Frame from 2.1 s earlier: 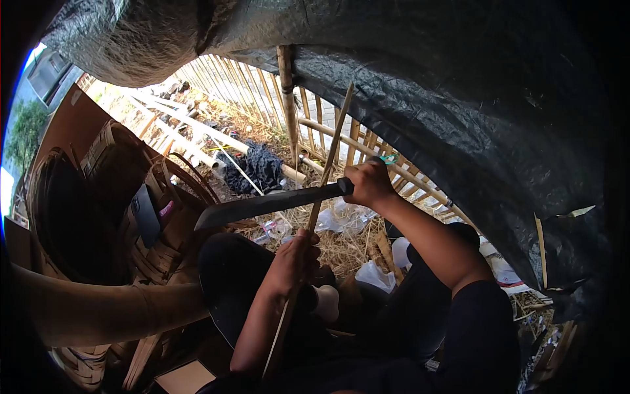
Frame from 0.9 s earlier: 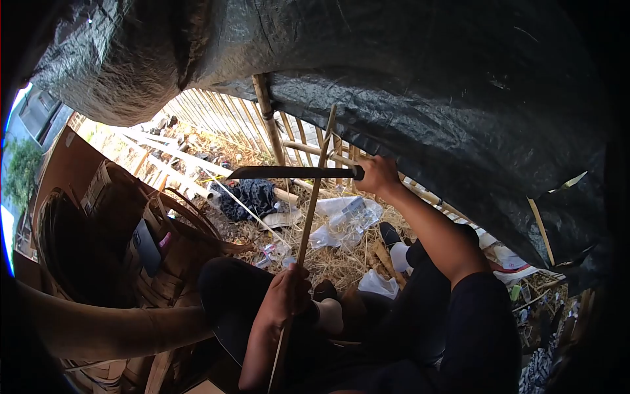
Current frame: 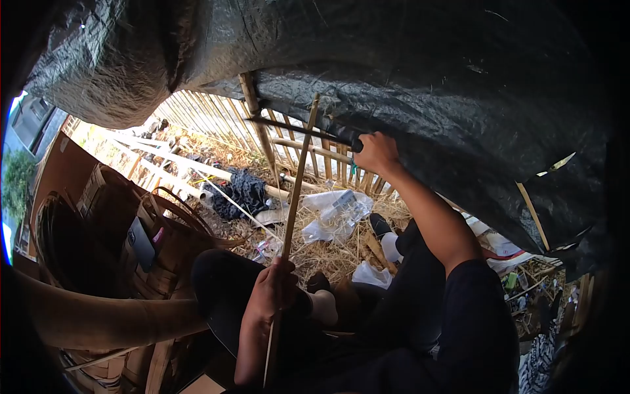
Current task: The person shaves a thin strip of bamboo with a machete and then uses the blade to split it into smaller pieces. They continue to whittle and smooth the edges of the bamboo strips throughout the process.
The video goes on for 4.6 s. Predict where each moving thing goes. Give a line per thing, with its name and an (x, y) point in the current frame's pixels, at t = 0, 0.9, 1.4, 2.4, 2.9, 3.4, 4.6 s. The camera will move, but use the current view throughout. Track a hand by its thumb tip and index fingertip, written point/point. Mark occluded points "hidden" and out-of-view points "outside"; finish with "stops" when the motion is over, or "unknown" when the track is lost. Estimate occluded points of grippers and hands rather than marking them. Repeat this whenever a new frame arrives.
dark-bladed machete: (317, 134) (347, 122) (351, 122) (342, 118) (295, 159) (270, 165) (280, 151)
thin bamboo strip: (287, 241) (295, 243) (298, 246) (288, 244) (260, 269) (271, 266) (287, 259)
left hand: (278, 254)/(287, 272) (284, 259)/(292, 274) (287, 259)/(299, 276) (283, 227)/(307, 239) (256, 220)/(261, 236) (270, 233)/(272, 246) (285, 232)/(289, 243)
right hand: (359, 151)/(365, 145) (381, 141)/(387, 137) (383, 140)/(388, 136) (370, 141)/(377, 137) (354, 171)/(357, 162) (325, 175)/(329, 170) (329, 163)/(333, 155)

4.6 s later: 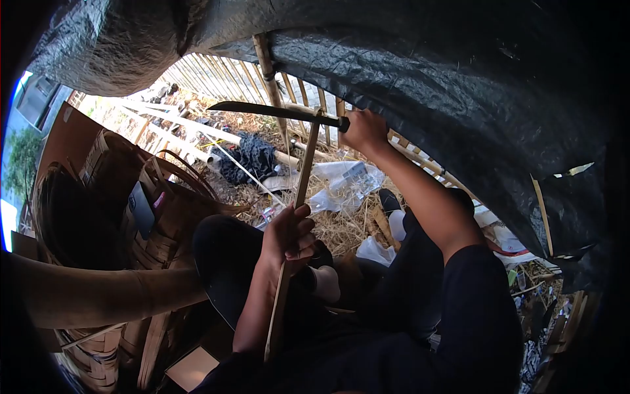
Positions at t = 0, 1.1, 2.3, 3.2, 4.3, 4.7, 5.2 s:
dark-bladed machete: (292, 114) (280, 148) (292, 148) (300, 130) (294, 119) (269, 169) (344, 88)
thin bamboo strip: (293, 231) (287, 237) (293, 237) (278, 236) (282, 221) (287, 229) (283, 218)
left hand: (293, 202)/(296, 214) (286, 209)/(290, 220) (295, 208)/(299, 217) (276, 212)/(281, 222) (276, 208)/(284, 222) (283, 209)/(291, 223) (274, 204)/(291, 219)
right hand: (345, 130)/(349, 123) (334, 157)/(340, 153) (341, 162)/(347, 158) (353, 138)/(356, 131) (345, 154)/(355, 159) (335, 166)/(340, 160) (369, 121)/(378, 121)

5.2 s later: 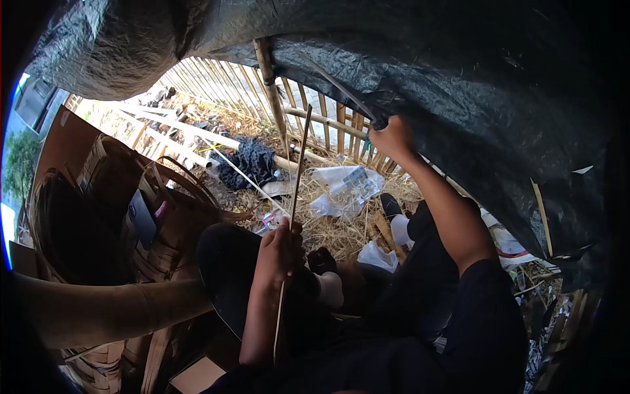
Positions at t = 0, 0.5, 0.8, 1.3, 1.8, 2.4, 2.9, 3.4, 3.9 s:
dark-bladed machete: (348, 95) (270, 197) (267, 195) (264, 185) (344, 82) (266, 177) (267, 174) (288, 119) (306, 101)
thin bamboo strip: (290, 229) (299, 234) (295, 232) (289, 233) (287, 223) (296, 226) (294, 225) (295, 228) (278, 219)
left hand: (281, 214)/(299, 229) (291, 218)/(304, 240) (287, 214)/(303, 233) (283, 213)/(296, 230) (277, 216)/(294, 233) (287, 215)/(301, 237) (289, 213)/(299, 228) (288, 215)/(300, 230) (269, 214)/(284, 229)
right hand: (374, 128)/(383, 128) (337, 189)/(343, 183) (329, 181)/(334, 173) (324, 167)/(329, 158) (370, 118)/(378, 115) (333, 179)/(342, 177) (328, 164)/(332, 152) (351, 131)/(354, 125) (351, 135)/(360, 139)

